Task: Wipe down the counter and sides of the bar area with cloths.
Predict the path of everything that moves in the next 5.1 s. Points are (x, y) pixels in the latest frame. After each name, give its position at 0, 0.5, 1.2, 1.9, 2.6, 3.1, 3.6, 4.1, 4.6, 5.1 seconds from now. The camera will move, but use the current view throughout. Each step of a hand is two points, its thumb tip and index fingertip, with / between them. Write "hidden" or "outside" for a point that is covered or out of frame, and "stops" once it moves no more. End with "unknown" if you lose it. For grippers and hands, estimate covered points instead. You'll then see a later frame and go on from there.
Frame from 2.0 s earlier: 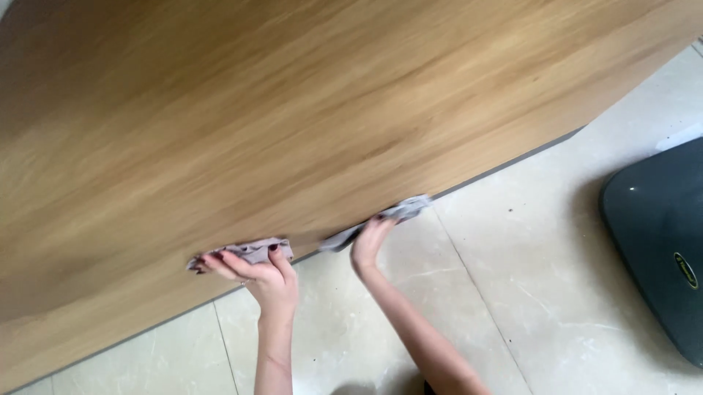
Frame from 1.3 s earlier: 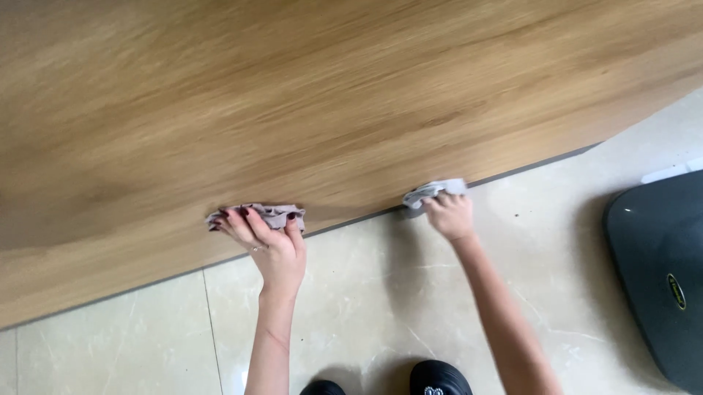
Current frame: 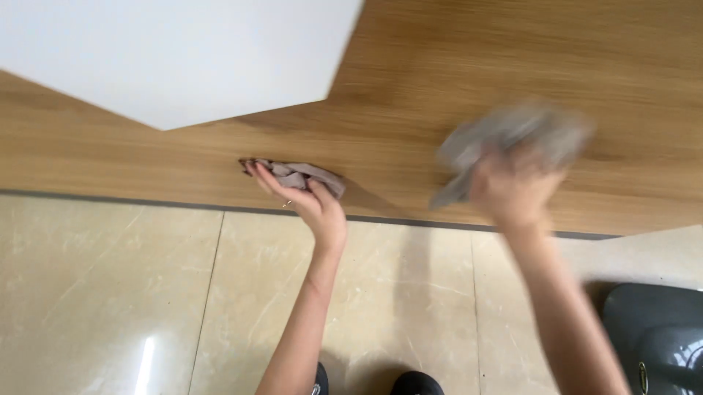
mauve-brown cloth: (297, 176) (288, 174) (189, 120) (250, 177) outside outside outside outside (192, 185) (174, 218)
gray cloth: (511, 137) (419, 159) (419, 196) (357, 178) (300, 186) (334, 177) (335, 176) (338, 176) (313, 177) (256, 212)
left hand: (310, 178)/(254, 164) (302, 178)/(246, 162) (223, 128)/(140, 111) (266, 179)/(217, 159) (33, 26)/outside outside outside outside (179, 185)/(160, 187) (157, 224)/(155, 208)
right hand: (482, 151)/(491, 120) (417, 181)/(415, 167) (411, 224)/(391, 197) (363, 214)/(339, 179) (308, 220)/(278, 192) (330, 198)/(316, 177) (331, 199)/(318, 178) (332, 196)/(318, 175) (308, 200)/(290, 173) (262, 226)/(235, 217)

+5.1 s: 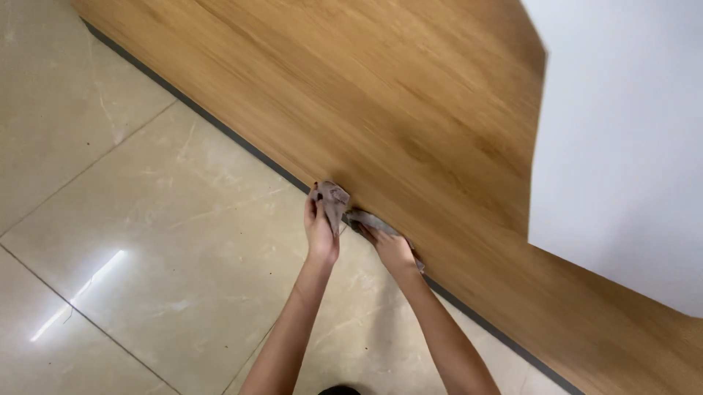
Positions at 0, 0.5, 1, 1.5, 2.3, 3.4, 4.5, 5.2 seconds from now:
mauve-brown cloth: (332, 201) (325, 220) (375, 229) outside (573, 58) outside outside outside
gray cloth: (379, 227) (387, 245) (463, 254) outside outside outside hidden outside
left hand: (320, 199)/(320, 184) (313, 208)/(336, 197) (354, 224)/(367, 207) outside (579, 105)/(584, 35) outside outside outside
right hand: (377, 241)/(361, 221) (383, 258)/(374, 238) (464, 273)/(447, 252) (663, 323)/(691, 291) outside unknown

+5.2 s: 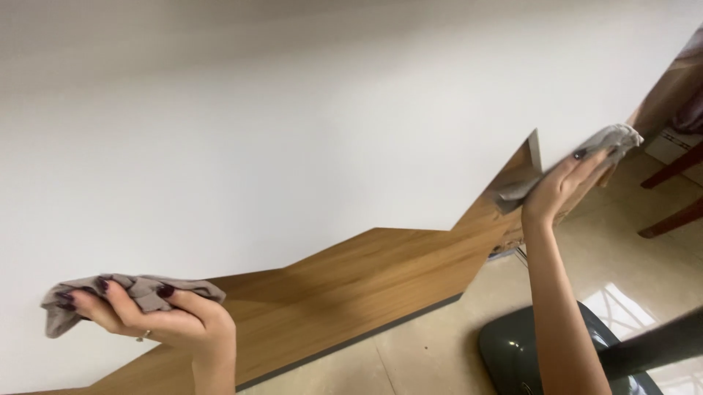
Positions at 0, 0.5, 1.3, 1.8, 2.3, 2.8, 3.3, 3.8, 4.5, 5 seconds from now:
mauve-brown cloth: (132, 294) (128, 298) (99, 301) (94, 305) (108, 296) (92, 319) (41, 393) outside outside outside
gray cloth: (579, 157) (586, 148) (539, 81) (381, 69) (131, 140) (148, 242) outside (53, 259) (267, 281) (269, 268)
left hand: (161, 298)/(108, 282) (157, 296)/(102, 288) (140, 302)/(74, 290) (136, 301)/(73, 296) (155, 297)/(103, 294) (143, 316)/(95, 318) (72, 385)/outside outside outside outside
right hand: (578, 154)/(608, 147) (581, 145)/(613, 141) (493, 115)/(554, 77) (354, 127)/(368, 92) (144, 198)/(66, 169) (160, 272)/(92, 278) (11, 332)/outside (65, 294)/outside (271, 296)/(237, 290) (259, 299)/(246, 287)

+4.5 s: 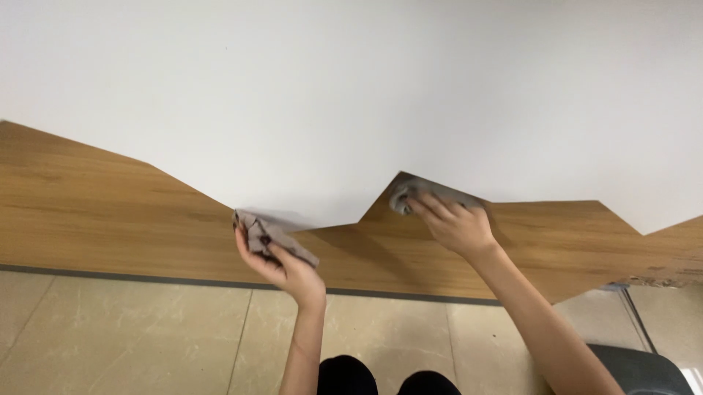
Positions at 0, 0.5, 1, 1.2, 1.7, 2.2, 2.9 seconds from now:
mauve-brown cloth: (269, 238) (252, 259) (242, 277) (248, 280) (158, 200) (108, 178) (60, 156)
gray cloth: (432, 194) (423, 188) (373, 222) (331, 236) (359, 259) (372, 256) outside
left hand: (270, 242)/(237, 230) (245, 267)/(225, 254) (233, 284)/(219, 268) (240, 286)/(229, 266) (176, 202)/(126, 193) (136, 175)/(70, 168) (51, 175)/outside
right hand: (427, 210)/(405, 192) (406, 212)/(397, 197) (355, 250)/(348, 219) (339, 255)/(314, 238) (369, 274)/(342, 264) (383, 269)/(356, 258) outside

